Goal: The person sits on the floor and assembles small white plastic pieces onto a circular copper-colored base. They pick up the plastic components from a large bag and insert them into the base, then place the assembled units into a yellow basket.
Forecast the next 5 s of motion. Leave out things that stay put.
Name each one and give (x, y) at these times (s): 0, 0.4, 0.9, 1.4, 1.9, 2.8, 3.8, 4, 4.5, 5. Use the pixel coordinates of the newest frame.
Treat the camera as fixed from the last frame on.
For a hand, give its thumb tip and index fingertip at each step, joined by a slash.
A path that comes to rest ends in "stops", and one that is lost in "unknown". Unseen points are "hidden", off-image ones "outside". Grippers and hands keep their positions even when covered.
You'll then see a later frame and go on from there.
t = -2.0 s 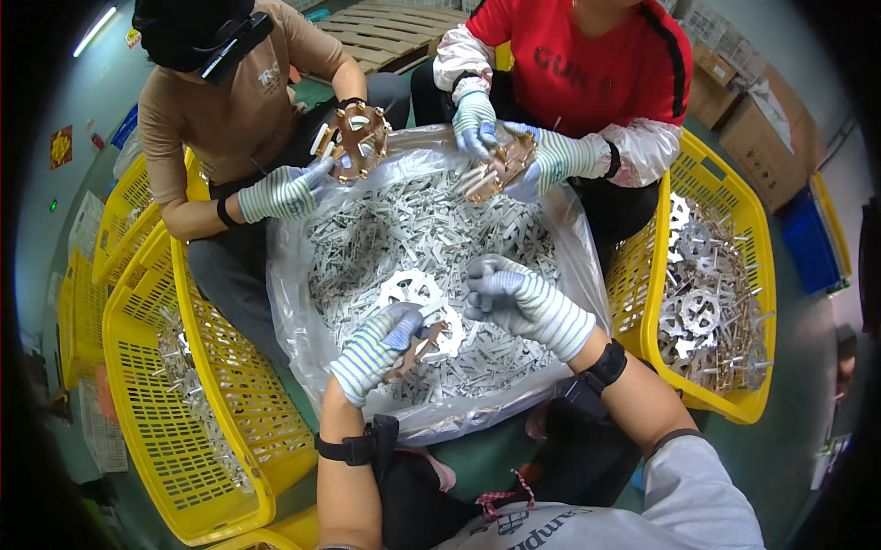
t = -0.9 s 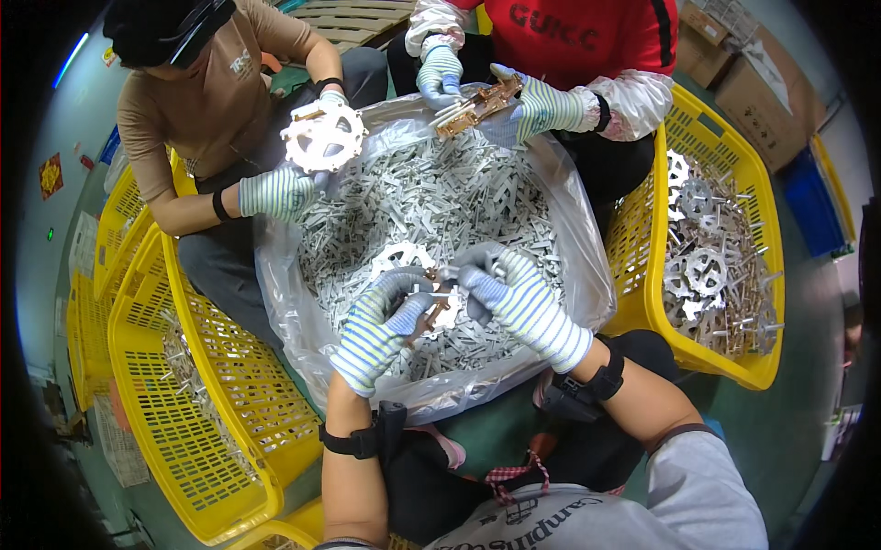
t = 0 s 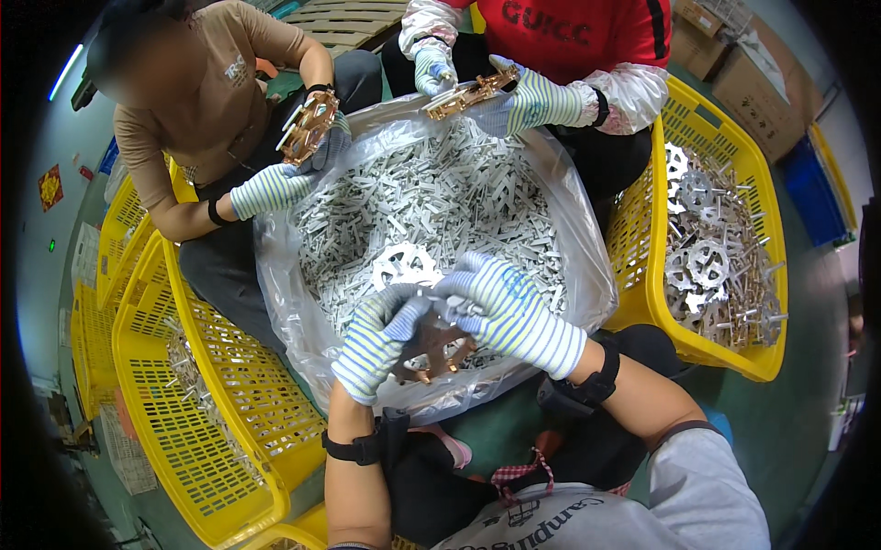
round copper-colored base: (432, 341) (426, 328) (423, 335) (416, 324) (418, 301) (427, 297) (431, 291) (439, 282) (410, 294) (406, 291)
left hand: (422, 302)/(424, 296) (402, 300)/(408, 278) (427, 323)/(411, 284) (401, 306)/(394, 271) (400, 293)/(399, 265) (432, 302)/(411, 281) (432, 303)/(419, 269) (427, 301)/(409, 266) (389, 291)/(395, 274) (411, 296)/(411, 295)
right hand: (447, 313)/(438, 284) (448, 309)/(446, 286) (448, 287)/(444, 301) (440, 308)/(437, 298) (445, 313)/(430, 287) (438, 320)/(424, 305) (449, 303)/(447, 273) (446, 302)/(447, 274) (435, 286)/(429, 261) (428, 315)/(415, 283)

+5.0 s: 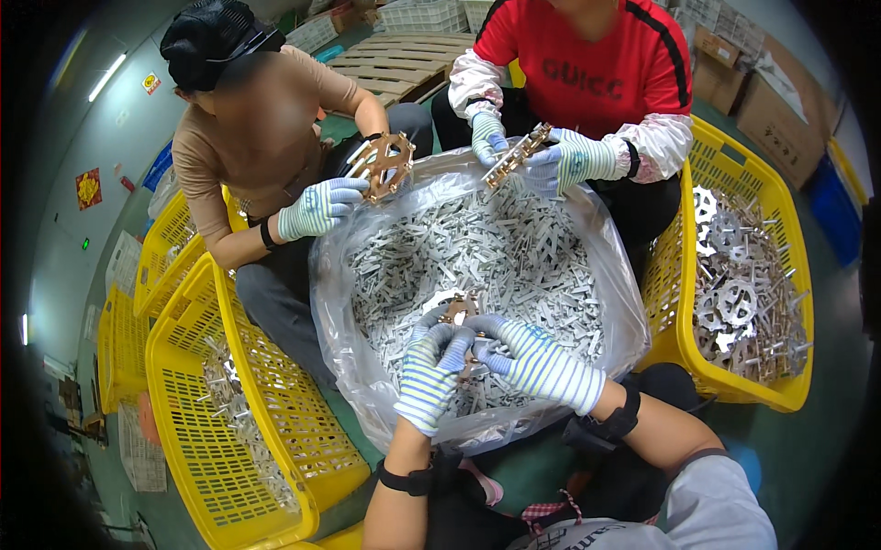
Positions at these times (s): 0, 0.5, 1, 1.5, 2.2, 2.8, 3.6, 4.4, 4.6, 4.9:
round copper-colored base: (460, 330) (462, 321) (476, 330) (478, 325) (470, 334) (459, 322) (460, 331) (462, 330) (467, 333) (474, 324)
left hand: (465, 335)/(463, 334) (461, 339)/(463, 333) (449, 331)/(449, 303) (454, 337)/(455, 313) (465, 329)/(453, 314) (486, 338)/(477, 327) (449, 333)/(454, 326) (452, 336)/(444, 312) (460, 341)/(455, 313) (458, 344)/(460, 311)
right hand: (480, 351)/(469, 323) (477, 357)/(474, 344) (475, 343)/(461, 336) (479, 342)/(469, 335) (477, 342)/(470, 333) (484, 359)/(470, 315) (485, 336)/(474, 346) (472, 355)/(463, 347) (472, 353)/(461, 348) (475, 348)/(463, 340)

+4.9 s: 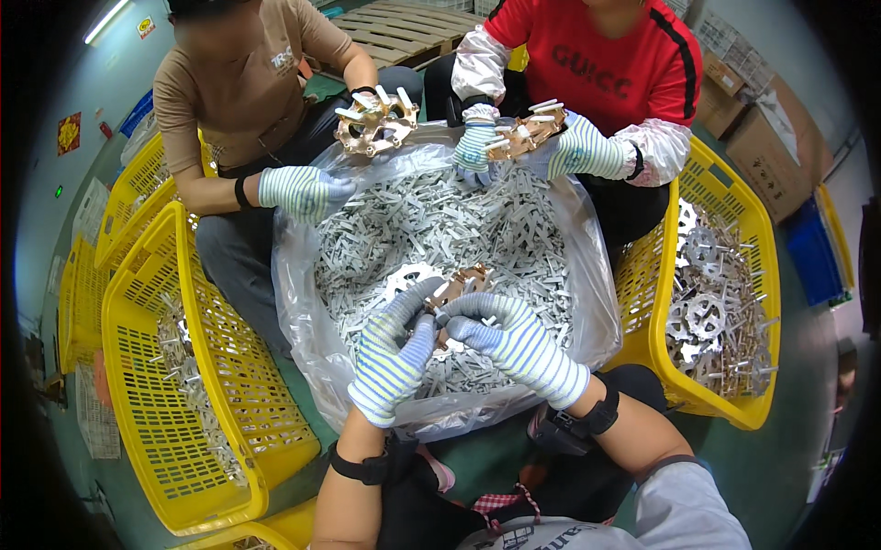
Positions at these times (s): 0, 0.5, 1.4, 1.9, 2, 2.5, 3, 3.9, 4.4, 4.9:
round copper-colored base: (452, 302) (452, 302) (449, 308) (452, 302) (451, 304) (449, 307) (443, 336) (445, 329) (444, 318) (445, 259)
left hand: (431, 323)/(436, 287) (458, 331)/(444, 289) (451, 323)/(442, 292) (460, 330)/(439, 296) (455, 325)/(443, 293) (453, 326)/(438, 298) (393, 298)/(400, 286) (442, 327)/(436, 303) (454, 323)/(432, 292) (420, 303)/(418, 277)
right hand: (452, 329)/(438, 319) (460, 335)/(449, 314) (460, 343)/(445, 315) (460, 346)/(440, 323) (457, 342)/(442, 317) (455, 345)/(443, 326) (481, 289)/(478, 265) (474, 304)/(474, 283) (477, 293)/(474, 281) (505, 261)/(487, 264)

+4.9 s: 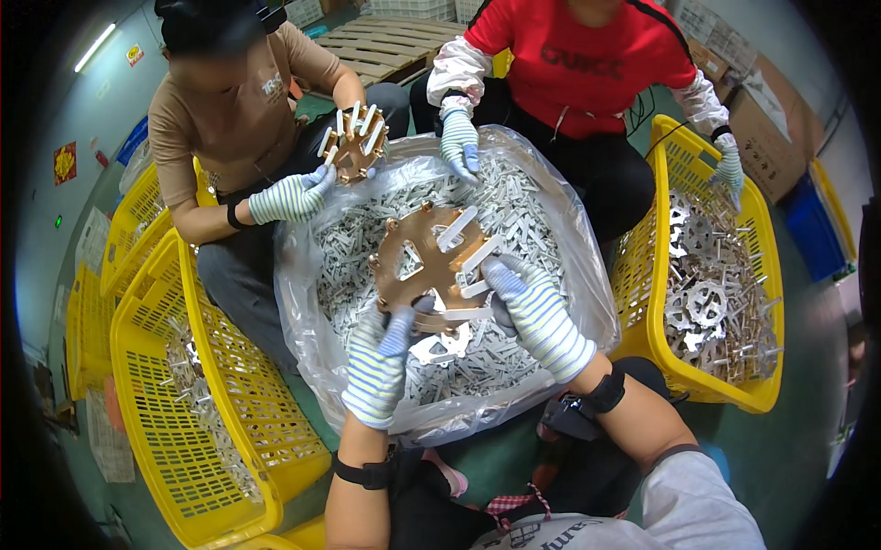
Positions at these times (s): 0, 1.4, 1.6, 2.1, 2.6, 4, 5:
round copper-colored base: (434, 267) (447, 310) (455, 318) (423, 304) (448, 319) (446, 328) (444, 319)
left hand: (412, 310)/(410, 286) (461, 331)/(453, 319) (484, 340)/(472, 322) (424, 314)/(424, 311) (428, 325)/(427, 294) (420, 321)/(434, 311) (403, 314)/(394, 287)
right hand: (490, 264)/(476, 268) (496, 265)/(457, 282) (488, 278)/(454, 303) (451, 329)/(439, 311) (459, 316)/(450, 302) (481, 288)/(456, 274) (454, 327)/(452, 307)

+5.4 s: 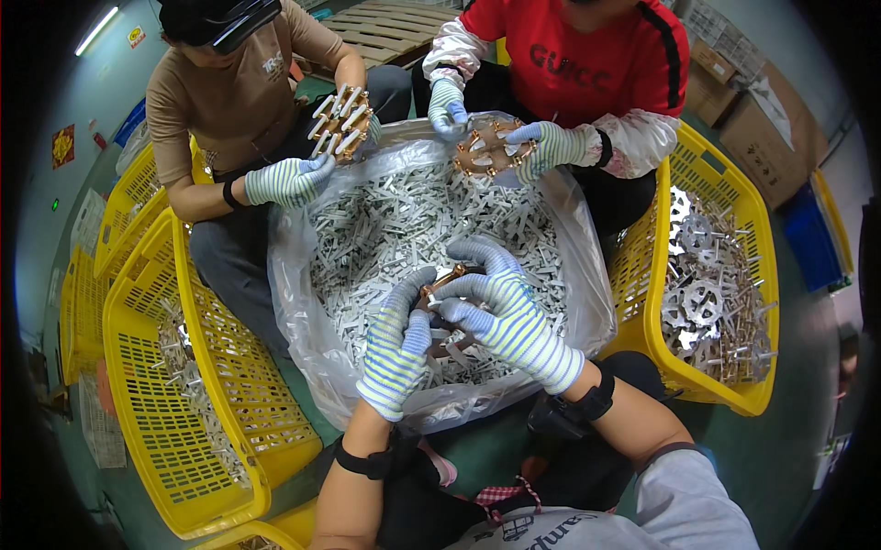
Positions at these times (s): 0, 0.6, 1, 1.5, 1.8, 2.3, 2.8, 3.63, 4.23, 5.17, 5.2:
round copper-colored base: (443, 308) (400, 296) (382, 266) (344, 281) (387, 297) (444, 307) (455, 325) (454, 324) (468, 322) (453, 332) (453, 332)
handful of white plastic strips: hidden hidden hidden (439, 357) (451, 301) (469, 291) (507, 315) (486, 323) (495, 319) (497, 311) (498, 309)
left hand: (424, 312)/(429, 275) (347, 267)/(355, 260) (331, 250)/(335, 242) (319, 264)/(314, 244) (378, 281)/(389, 272) (448, 294)/(447, 291) (442, 315)/(444, 316) (441, 306)/(449, 300) (456, 330)/(462, 294) (429, 304)/(434, 286) (427, 304)/(433, 285)
right hand: (449, 314)/(444, 296) (497, 241)/(489, 236) (452, 365)/(450, 344) (443, 351)/(430, 349) (461, 293)/(448, 281) (478, 293)/(468, 247) (515, 284)/(502, 276) (478, 328)/(472, 309) (469, 324)/(461, 312) (476, 320)/(470, 296) (480, 319)/(474, 291)

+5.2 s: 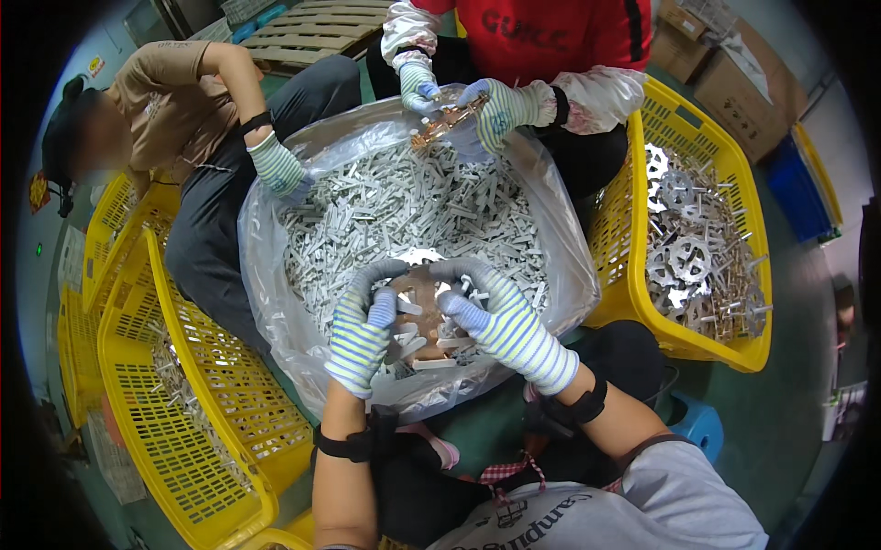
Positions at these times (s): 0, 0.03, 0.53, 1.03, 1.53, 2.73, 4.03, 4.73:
round copper-colored base: (423, 316) (423, 316) (421, 322) (410, 290) (413, 287) (426, 311) (429, 324) (385, 262)
handful of white plastic strips: (465, 289) (466, 287) (442, 299) (429, 296) hidden hidden hidden hidden
left hand: (395, 289)/(399, 270) (392, 289)/(398, 269) (410, 297)/(416, 295) (401, 297)/(404, 277) (408, 309)/(409, 296) (433, 315)/(426, 290) (371, 293)/(383, 260) (341, 274)/(329, 254)
right hand: (444, 302)/(437, 276) (448, 299)/(439, 271) (445, 316)/(430, 272) (442, 311)/(442, 306) (448, 318)/(448, 302) (454, 324)/(447, 305) (468, 284)/(455, 259) (457, 296)/(452, 277)

